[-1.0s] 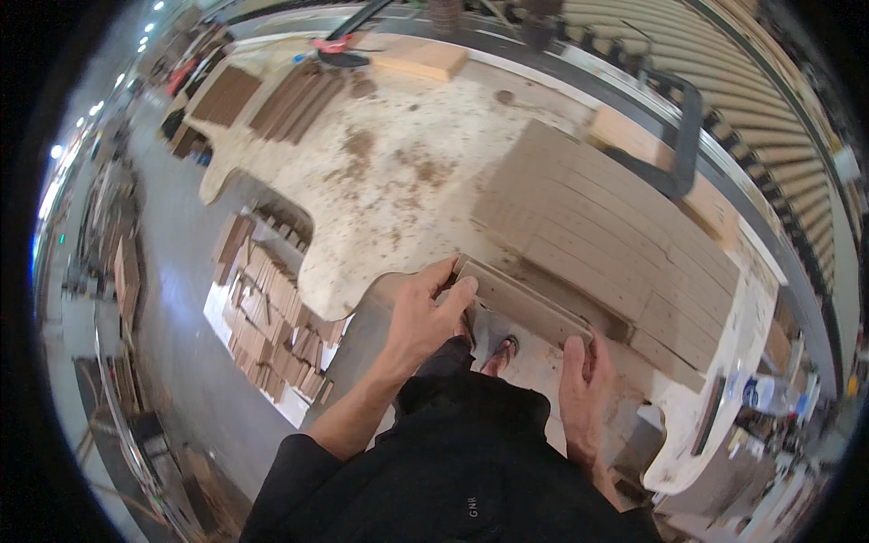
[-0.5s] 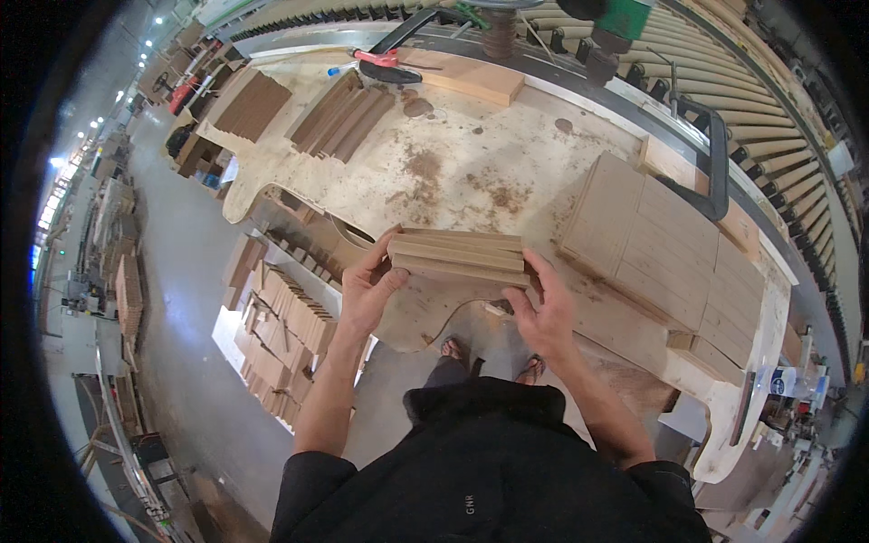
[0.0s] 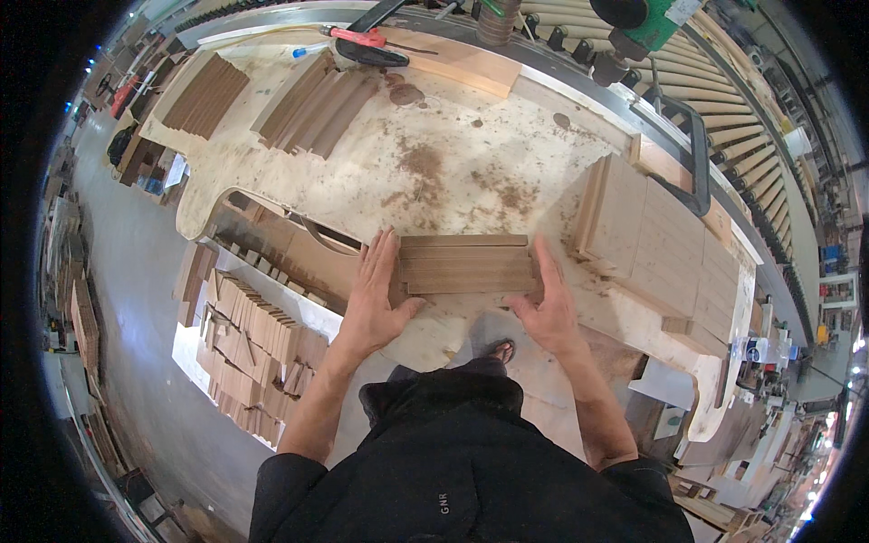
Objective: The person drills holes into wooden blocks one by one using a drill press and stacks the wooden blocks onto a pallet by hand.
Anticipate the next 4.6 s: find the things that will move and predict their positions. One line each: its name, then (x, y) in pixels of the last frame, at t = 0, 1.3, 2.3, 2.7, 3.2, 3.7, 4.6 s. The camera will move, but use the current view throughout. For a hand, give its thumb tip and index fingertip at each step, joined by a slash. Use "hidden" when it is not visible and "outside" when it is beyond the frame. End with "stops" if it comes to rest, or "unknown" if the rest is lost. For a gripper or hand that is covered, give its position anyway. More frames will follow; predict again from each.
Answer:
small stack of wooden blocks: (466, 265) (448, 278) (190, 364) (187, 329) (192, 291) (210, 273) (219, 271)
left hand: (413, 300)/(392, 233) (415, 308)/(379, 244) (199, 390)/(199, 385) (184, 348)/(189, 349) (183, 303)/(191, 308) (206, 283)/(211, 286) (215, 280)/(220, 283)
right hand: (512, 296)/(539, 241) (516, 296)/(525, 224) (195, 330)/(196, 317) (195, 300)/(202, 297) (200, 264)/(208, 262) (215, 257)/(224, 252) (223, 256)/(227, 255)

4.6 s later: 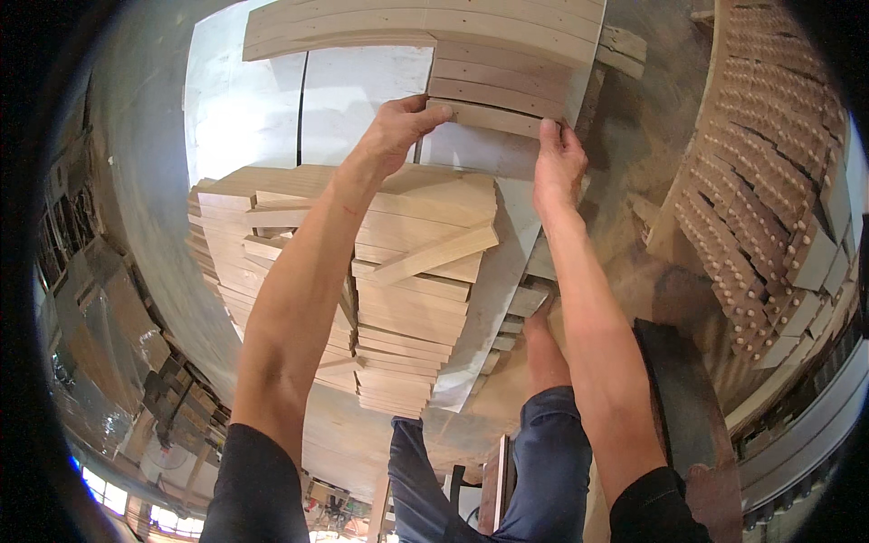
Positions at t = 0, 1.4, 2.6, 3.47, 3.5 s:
small stack of wooden blocks: (490, 119) (492, 114) (515, 118) stops
left hand: (451, 110)/(448, 105) (407, 79)/(447, 81) (390, 456)/(402, 445) (298, 493)/(306, 487) (305, 498)/(312, 490)
right hand: (546, 121)/(550, 117) (561, 117)/(556, 114) (557, 398)/(571, 395) (408, 519)/(410, 508) (405, 518)/(407, 507)

